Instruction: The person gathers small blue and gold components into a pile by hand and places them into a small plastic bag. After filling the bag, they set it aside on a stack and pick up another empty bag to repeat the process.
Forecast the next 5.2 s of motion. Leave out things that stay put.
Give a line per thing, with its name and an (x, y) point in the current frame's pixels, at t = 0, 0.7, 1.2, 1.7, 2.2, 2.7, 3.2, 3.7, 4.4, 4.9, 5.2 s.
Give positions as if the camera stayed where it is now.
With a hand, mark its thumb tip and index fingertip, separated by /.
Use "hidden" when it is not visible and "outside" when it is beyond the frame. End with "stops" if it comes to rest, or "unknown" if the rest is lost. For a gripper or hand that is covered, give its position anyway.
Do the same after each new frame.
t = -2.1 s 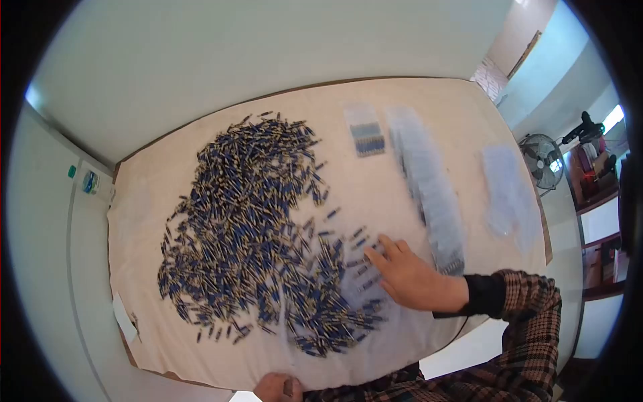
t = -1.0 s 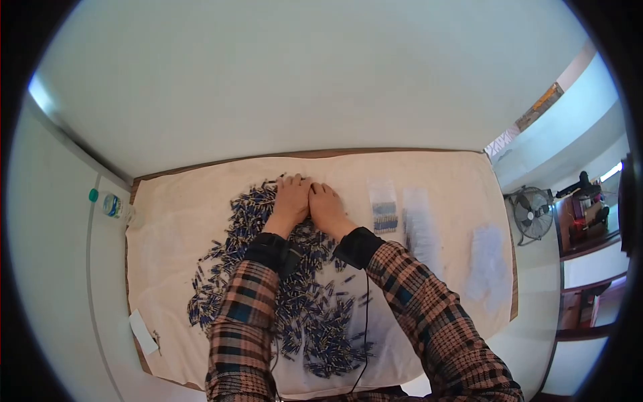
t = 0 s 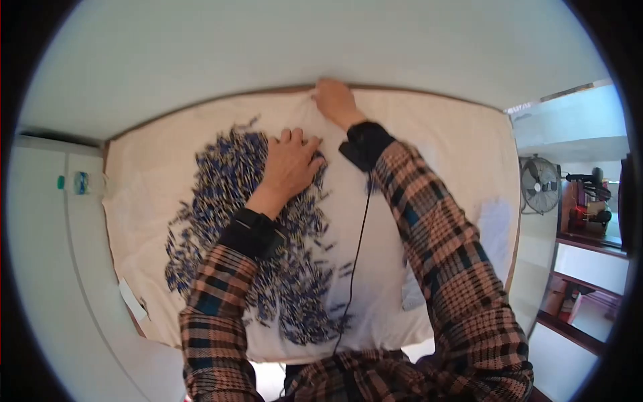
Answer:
pile of blue and gold components: (256, 233) (250, 231) (244, 235) (248, 228) (247, 240) (242, 256) (245, 262) (243, 267) stops
left hand: (318, 155)/(313, 140) (322, 196)/(327, 170) (299, 271)/(312, 257) (325, 182)/(330, 176) (323, 277)/(325, 273) (295, 286)/(303, 267) (270, 336)/(277, 326) (273, 316)/(282, 306) (266, 327)/(272, 315) (284, 284)/(295, 268) (299, 282)/(315, 267)
right hand: (313, 94)/(319, 91) (313, 92)/(320, 88) (314, 94)/(318, 90) (314, 95)/(316, 92) (313, 93)/(315, 88) (307, 260)/(296, 243) (288, 344)/(280, 327) (313, 298)/(303, 289) (299, 332)/(289, 316) (300, 318)/(290, 301) (327, 306)/(323, 287)

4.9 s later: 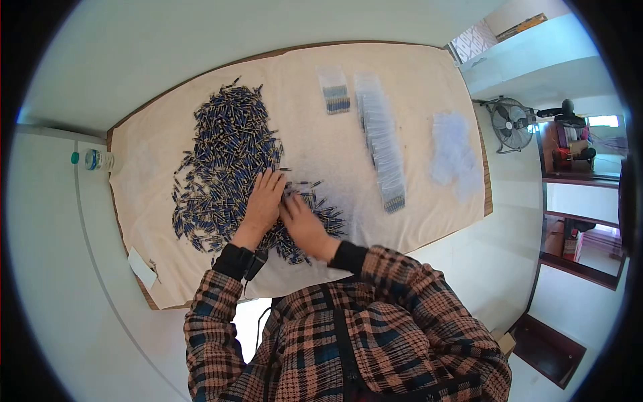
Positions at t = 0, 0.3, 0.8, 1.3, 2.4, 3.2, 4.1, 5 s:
left hand: (276, 193)/(282, 174) (288, 189)/(299, 172) (306, 214)/(321, 199) (297, 244)/(304, 230) (265, 229)/(263, 207) (273, 222)/(272, 204) (290, 234)/(297, 215) (289, 236)/(299, 214)
right hand: (293, 222)/(282, 204) (314, 204)/(307, 185) (339, 227)/(334, 208) (328, 245)/(327, 227) (273, 220)/(264, 204) (292, 223)/(287, 215) (462, 194)/(472, 198) (475, 191)/(473, 194)

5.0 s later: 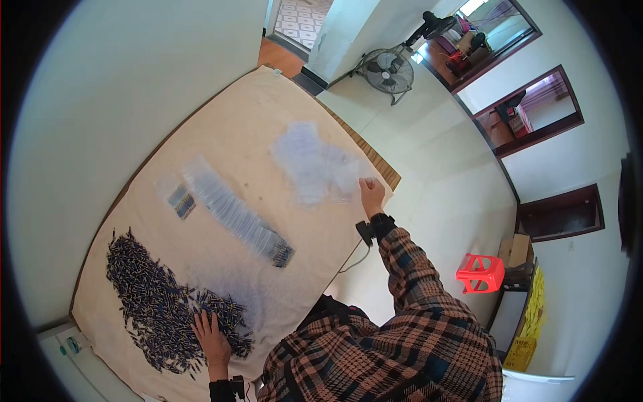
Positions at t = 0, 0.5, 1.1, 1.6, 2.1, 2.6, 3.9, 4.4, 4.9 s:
small clear plastic zip bag: (359, 176) (233, 303) (231, 330) (266, 346) (253, 326) hidden hidden (259, 308) (259, 308)
left hand: (217, 335)/(211, 315) (214, 316)/(207, 303) (206, 349)/(206, 346) (246, 361)/(248, 361) (249, 365)/(248, 365) (256, 364)/(256, 364) (256, 367)/(256, 365) (256, 368)/(256, 365) (261, 360)/(255, 355)
right hand: (361, 180)/(363, 182) (236, 296)/(237, 292) (223, 321)/(232, 319) (251, 341)/(258, 342) (244, 322)/(242, 322) (243, 360)/(239, 362) (238, 347)/(235, 345) (204, 320)/(201, 320) (216, 327)/(204, 332)

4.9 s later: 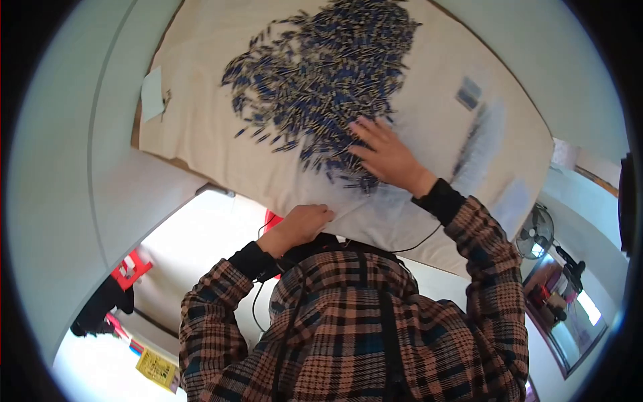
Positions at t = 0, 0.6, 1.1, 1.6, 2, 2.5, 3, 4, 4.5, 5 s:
red plastic stool: (273, 226) (273, 226) (273, 226) (273, 226) (260, 228) (260, 237) (260, 237) (313, 221) (315, 217) hidden
left hand: (322, 225)/(327, 216) (243, 218)/(242, 216) (206, 251)/(203, 243) (234, 229)/(234, 225) (274, 237)/(276, 236) (253, 249)/(253, 252) (221, 256)/(224, 253) (262, 234)/(263, 233) (287, 198)/(289, 198) (292, 177)/(292, 178)
right hand: (365, 165)/(354, 152) (389, 146)/(397, 142) (400, 160)/(405, 156) (393, 168)/(398, 159) (391, 168)/(395, 157) (390, 166)/(394, 156) (391, 166)/(396, 155) (363, 267)/(369, 258) (374, 247)/(379, 239) (374, 244)/(380, 233)

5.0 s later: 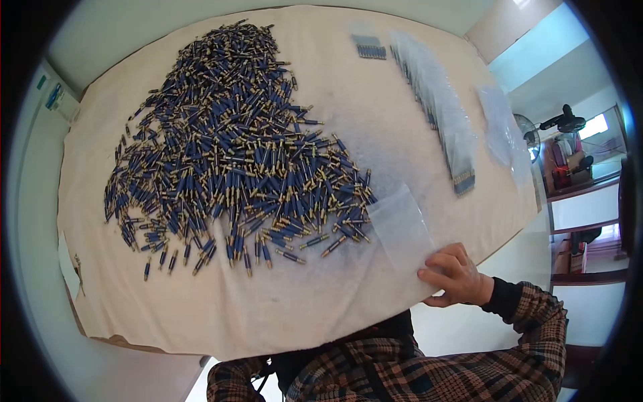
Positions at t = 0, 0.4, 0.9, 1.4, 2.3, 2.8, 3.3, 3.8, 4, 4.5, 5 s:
small clear plastic zip bag: (401, 226) (401, 226) (401, 226) (403, 229) (400, 219) (373, 234) (375, 201) (358, 224) (351, 236) (356, 250) (357, 257)
left hand: (275, 295)/(277, 297) (275, 296)/(276, 298) (275, 305)/(277, 308) (240, 350)/(242, 355) outside outside outside/(286, 400) outside/(303, 396) outside outside (290, 374)/(294, 369)
right hand: (425, 293)/(422, 274) (425, 294)/(422, 274) (427, 294)/(422, 273) (430, 240)/(435, 214) (438, 230)/(436, 214) (426, 264)/(417, 245) (407, 214)/(406, 205) (413, 234)/(412, 237) (410, 248)/(411, 247) (414, 258)/(417, 251) (411, 258)/(416, 254)

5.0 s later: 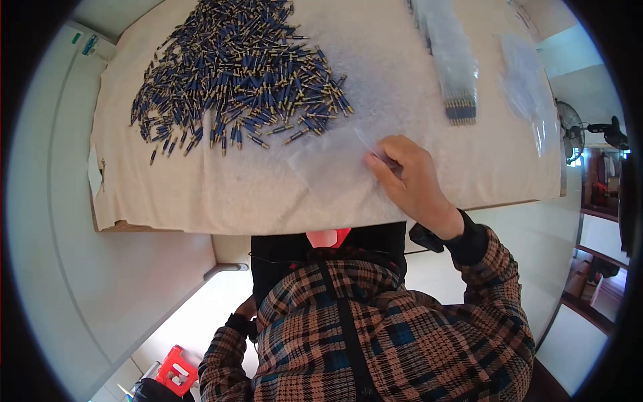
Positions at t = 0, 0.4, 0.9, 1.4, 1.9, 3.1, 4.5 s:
small clear plastic zip bag: (332, 161) (338, 161) (343, 137) (313, 151) (257, 179) (257, 191) (239, 201)
left hand: (264, 285)/(272, 284) (265, 283)/(275, 284) (259, 296)/(270, 294) (261, 299)/(272, 296) (179, 254)/(187, 250) (240, 177)/(230, 186) (197, 183)/(204, 185)
right hand: (373, 162)/(382, 161) (372, 154)/(379, 153) (376, 151)/(386, 160) (349, 165)/(349, 164) (288, 183)/(298, 184) (279, 170)/(286, 158) (271, 206)/(267, 206)

